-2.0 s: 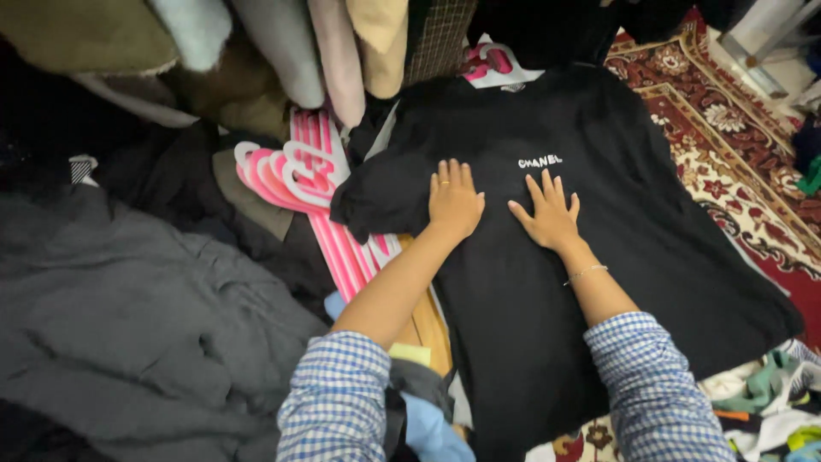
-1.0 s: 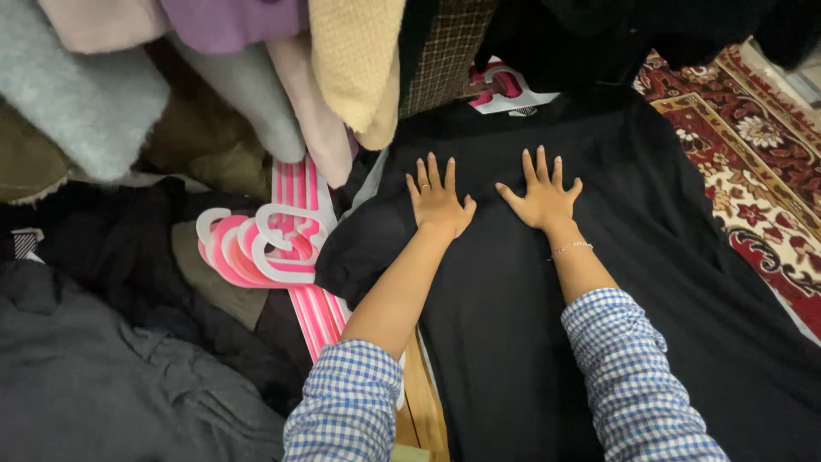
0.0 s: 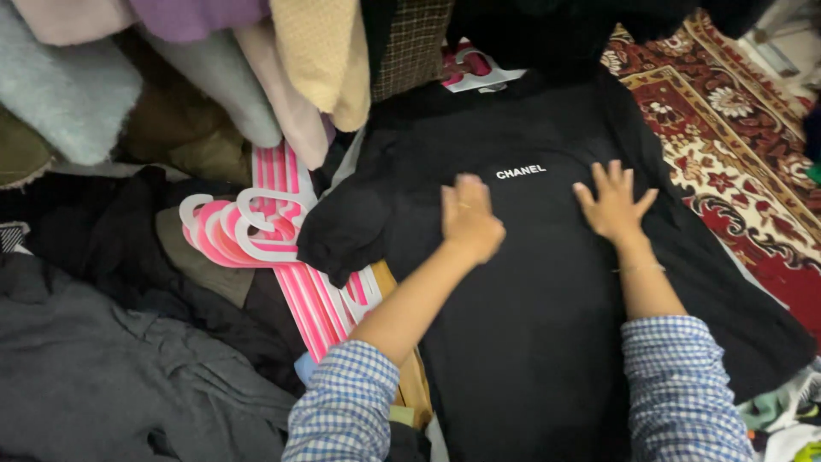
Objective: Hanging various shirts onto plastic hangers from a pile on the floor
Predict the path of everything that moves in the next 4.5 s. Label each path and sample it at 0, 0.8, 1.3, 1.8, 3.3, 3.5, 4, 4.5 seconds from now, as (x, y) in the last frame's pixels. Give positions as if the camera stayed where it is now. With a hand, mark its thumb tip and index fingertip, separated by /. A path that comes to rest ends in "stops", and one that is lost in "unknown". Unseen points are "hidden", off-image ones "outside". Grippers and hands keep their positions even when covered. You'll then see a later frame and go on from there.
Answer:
black Chanel T-shirt: (539, 257) (535, 253) (540, 261) (558, 273) (553, 281) (553, 281) (553, 281) (566, 267)
left hand: (501, 226)/(480, 190) (587, 288)/(571, 242) (581, 298)/(571, 257) (550, 347)/(538, 294) (514, 416)/(506, 336) (514, 413)/(506, 334) (495, 311)/(508, 294) (386, 231)/(401, 207)
right hand: (578, 186)/(595, 164) (703, 149)/(695, 159) (574, 228)/(588, 199) (565, 282)/(579, 256) (542, 313)/(575, 285) (541, 310)/(574, 283) (538, 283)/(561, 269) (400, 332)/(409, 303)

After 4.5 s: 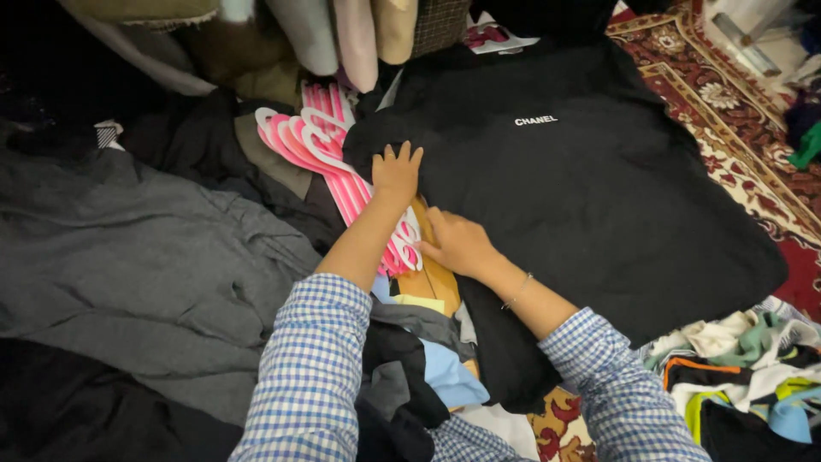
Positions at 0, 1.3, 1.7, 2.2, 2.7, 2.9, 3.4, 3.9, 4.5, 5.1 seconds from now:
dark gray long-sleeve shirt: (135, 263) (135, 263) (135, 263) (189, 266) (177, 273) (177, 272) (157, 290) (175, 281) (169, 285) (169, 286)
black Chanel T-shirt: (564, 199) (434, 190) stops
left hand: (405, 169)/(419, 150) (25, 315)/(0, 317) (50, 311)/outside (39, 303)/(15, 314) (25, 327)/outside (4, 328)/outside outside outside outside outside
right hand: (419, 245)/(427, 221) (244, 255)/(249, 239) (285, 221)/(289, 198) (302, 212)/(293, 216) (299, 219)/(295, 200) (301, 209)/(302, 203) (292, 200)/(290, 197) (279, 252)/(269, 241) (314, 218)/(318, 214) (295, 223)/(299, 215)

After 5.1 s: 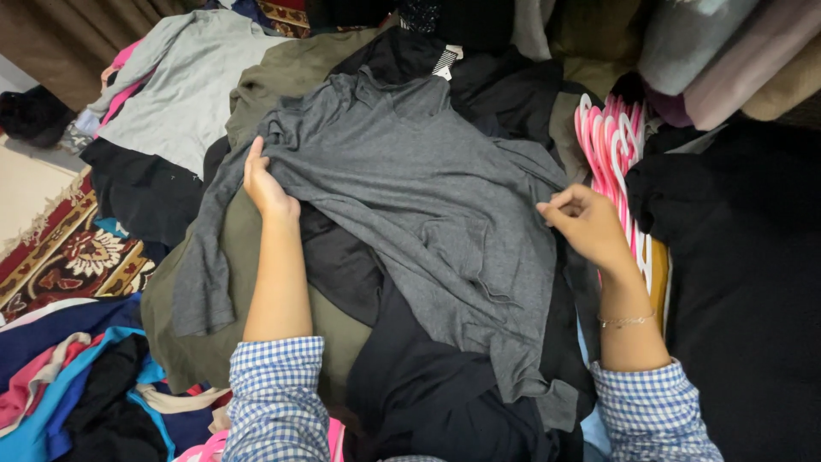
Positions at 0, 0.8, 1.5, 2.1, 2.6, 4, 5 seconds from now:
dark gray long-sleeve shirt: (430, 199) (491, 206) (684, 224) (747, 209) (626, 242) (582, 329) (582, 329)
white plastic hanger: hidden hidden hidden hidden hidden (658, 183) (686, 163)
left hand: (265, 159)/(254, 138) (314, 148)/(314, 133) (482, 108)/(493, 102) (540, 56)/(558, 46) (481, 188)/(486, 194) (674, 201)/(674, 201) (648, 233)/(661, 210)
right hand: (543, 211)/(549, 206) (670, 215)/(667, 201) outside outside outside (664, 232)/(663, 228) (675, 228)/(666, 219)

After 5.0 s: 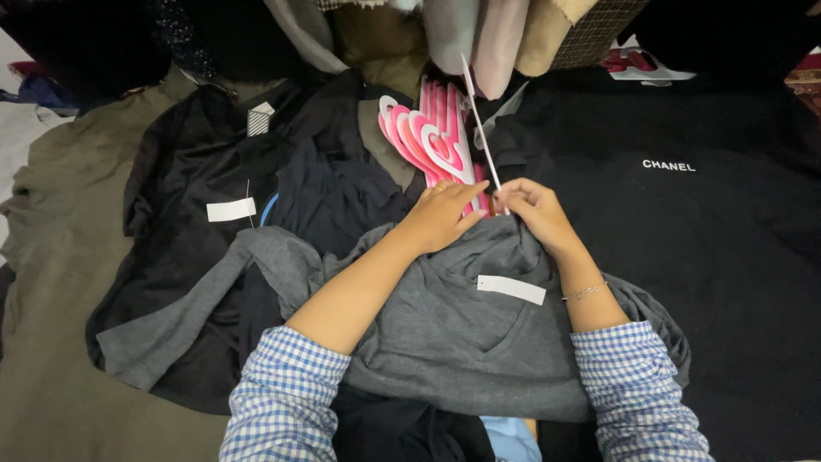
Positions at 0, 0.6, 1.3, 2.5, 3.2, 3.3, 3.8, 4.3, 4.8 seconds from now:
white plastic hanger: (482, 141) (468, 153) (576, 128) (613, 156) (643, 185) (672, 176) (744, 167) (643, 139) (564, 218)
left hand: (481, 213)/(486, 187) (489, 203)/(485, 197) (474, 189)/(480, 181) (438, 157)/(452, 148) (466, 178)/(472, 169) (462, 173)/(470, 166) (478, 222)/(479, 220) (439, 270)/(442, 239) (396, 237)/(404, 228)
right hand: (503, 199)/(495, 192) (474, 249)/(476, 187) (700, 167)/(628, 151) (609, 189)/(617, 139) (551, 214)/(564, 148) (567, 208)/(589, 142) (659, 204)/(679, 141) (645, 221)/(655, 164) (605, 261)/(615, 195)

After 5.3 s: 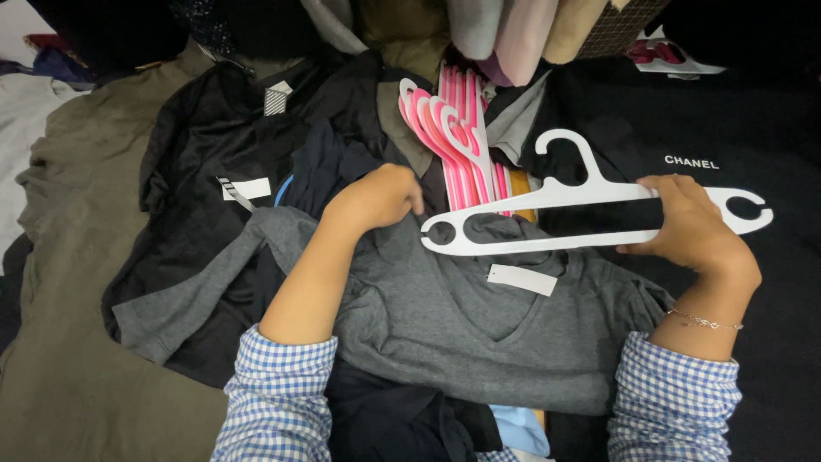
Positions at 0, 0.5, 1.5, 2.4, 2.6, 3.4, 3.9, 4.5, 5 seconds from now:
white plastic hanger: (593, 213) (622, 196) (614, 189) (616, 203) (614, 203) (605, 198) (563, 203) (584, 212) (551, 212)
left hand: (403, 200)/(418, 214) (422, 178)/(438, 175) (427, 178)/(442, 173) (395, 209)/(436, 209) (383, 210)/(405, 222) (430, 215)/(456, 189) (435, 203)/(465, 192) (442, 190)/(452, 184) (451, 195)/(478, 177)
right hand: (622, 254)/(639, 185) (652, 238)/(679, 164) (642, 239)/(677, 161) (639, 244)/(667, 171) (634, 247)/(666, 177) (632, 234)/(659, 163) (592, 236)/(616, 161) (617, 266)/(632, 185) (580, 267)/(591, 185)

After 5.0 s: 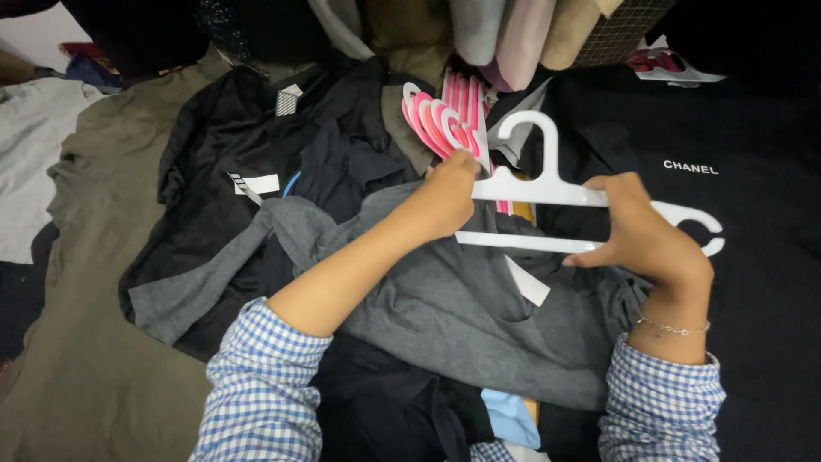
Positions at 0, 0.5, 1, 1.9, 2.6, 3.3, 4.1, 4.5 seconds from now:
dark gray long-sleeve shirt: (459, 308) (451, 295) (441, 297) (441, 296) (443, 296) (442, 294) (439, 297) (432, 300)
white plastic hanger: (545, 213) (576, 198) (554, 205) (517, 215) (517, 201) (500, 214) (481, 191) (470, 179)
left hand: (449, 196)/(476, 179) (366, 244)/(351, 237) (345, 192)/(341, 178) (463, 146)/(461, 152) (442, 181)/(436, 154) (467, 148)/(464, 150) (431, 204)/(414, 180) (419, 197)/(404, 182)
right hand: (572, 267)/(584, 188) (602, 251)/(619, 179) (585, 254)/(593, 184) (549, 266)/(557, 185) (536, 254)/(558, 173) (522, 265)/(537, 186) (515, 234)/(525, 171) (522, 271)/(524, 265)

